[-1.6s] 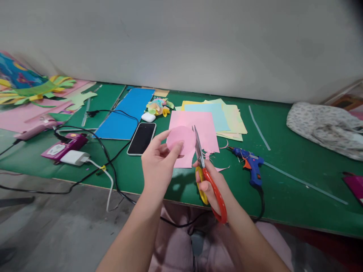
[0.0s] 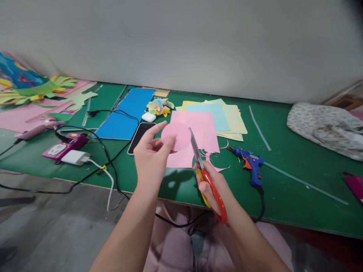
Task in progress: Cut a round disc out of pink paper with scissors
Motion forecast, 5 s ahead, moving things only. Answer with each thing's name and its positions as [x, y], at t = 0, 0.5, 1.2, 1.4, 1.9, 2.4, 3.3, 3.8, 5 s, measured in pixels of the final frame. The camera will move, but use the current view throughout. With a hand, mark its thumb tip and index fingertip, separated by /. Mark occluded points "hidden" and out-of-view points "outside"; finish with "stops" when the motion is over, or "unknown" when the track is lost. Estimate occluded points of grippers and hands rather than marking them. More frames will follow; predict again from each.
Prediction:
pink paper disc: [176, 136] [174, 136] [206, 172] [210, 170] [217, 151] [231, 153] [218, 153] [205, 144] [197, 140]
red and yellow scissors: [204, 172] [205, 171] [234, 159] [238, 157] [245, 156] [259, 153] [251, 155] [238, 157] [216, 168]
left hand: [176, 135]/[165, 124] [174, 135]/[165, 124] [201, 166]/[206, 170] [207, 164]/[212, 158] [214, 156]/[200, 137] [230, 148]/[221, 126] [221, 157]/[207, 139] [209, 147]/[193, 130] [198, 144]/[194, 141]
right hand: [200, 185]/[194, 173] [201, 185]/[193, 169] [219, 163]/[217, 151] [220, 164]/[221, 149] [227, 158]/[230, 146] [241, 152]/[246, 143] [232, 155]/[238, 146] [227, 157]/[223, 149] [217, 186]/[201, 158]

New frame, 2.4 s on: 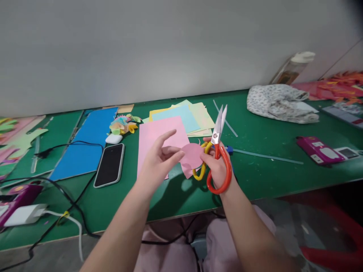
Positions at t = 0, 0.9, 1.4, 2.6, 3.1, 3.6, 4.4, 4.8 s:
pink paper disc: [192, 156] [180, 160] [162, 157] [150, 157] [150, 157] [146, 155] [141, 154] [138, 154]
red and yellow scissors: [216, 148] [208, 153] [195, 160] [175, 178] [175, 178] [173, 178] stops
left hand: [186, 153]/[177, 132] [182, 164]/[170, 147] [165, 159]/[149, 146] [150, 160]/[147, 158] [149, 160]/[146, 157] [146, 159]/[141, 154] [138, 156]/[134, 151] [135, 156]/[129, 149]
right hand: [200, 153]/[204, 142] [192, 159]/[197, 147] [181, 165]/[183, 154] [168, 202]/[166, 170] [169, 200]/[166, 172] [167, 199]/[165, 174] [164, 200]/[164, 178] [162, 201]/[165, 180]

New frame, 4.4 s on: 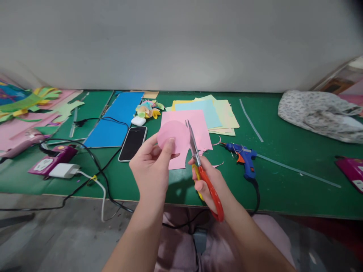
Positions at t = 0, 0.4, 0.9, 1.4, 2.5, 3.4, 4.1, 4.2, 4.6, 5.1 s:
left hand: [173, 138]/[167, 133] [169, 137]/[163, 130] [167, 136]/[159, 127] [168, 137]/[164, 134] [181, 146]/[176, 145] [180, 144]/[174, 144] [176, 142]/[168, 137] [176, 142]/[167, 136] [173, 140]/[164, 134] [179, 143]/[170, 138]

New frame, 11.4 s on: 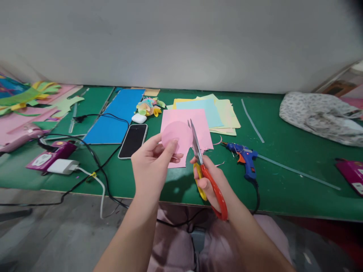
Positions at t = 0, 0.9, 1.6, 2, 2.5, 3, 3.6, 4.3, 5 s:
left hand: [179, 140]/[172, 136] [175, 137]/[169, 132] [179, 140]/[172, 133] [177, 140]/[171, 133] [179, 139]/[172, 132] [177, 139]/[170, 133] [178, 139]/[172, 133] [176, 138]/[170, 132] [175, 137]/[168, 130]

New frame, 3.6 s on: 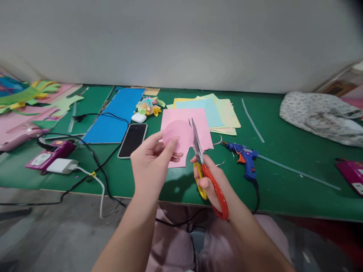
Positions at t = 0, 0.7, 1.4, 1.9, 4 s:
pink paper disc: [178, 136] [177, 135] [176, 134] [177, 135] [190, 163]
red and yellow scissors: [203, 166] [204, 166] [204, 166] [204, 166] [220, 158]
left hand: [178, 138]/[172, 133] [176, 138]/[171, 131] [175, 137]/[168, 129] [176, 138]/[168, 131] [193, 166]/[189, 159]
right hand: [202, 182]/[191, 163] [202, 182]/[192, 164] [206, 186]/[190, 161] [204, 185]/[190, 163] [202, 170]/[211, 162]

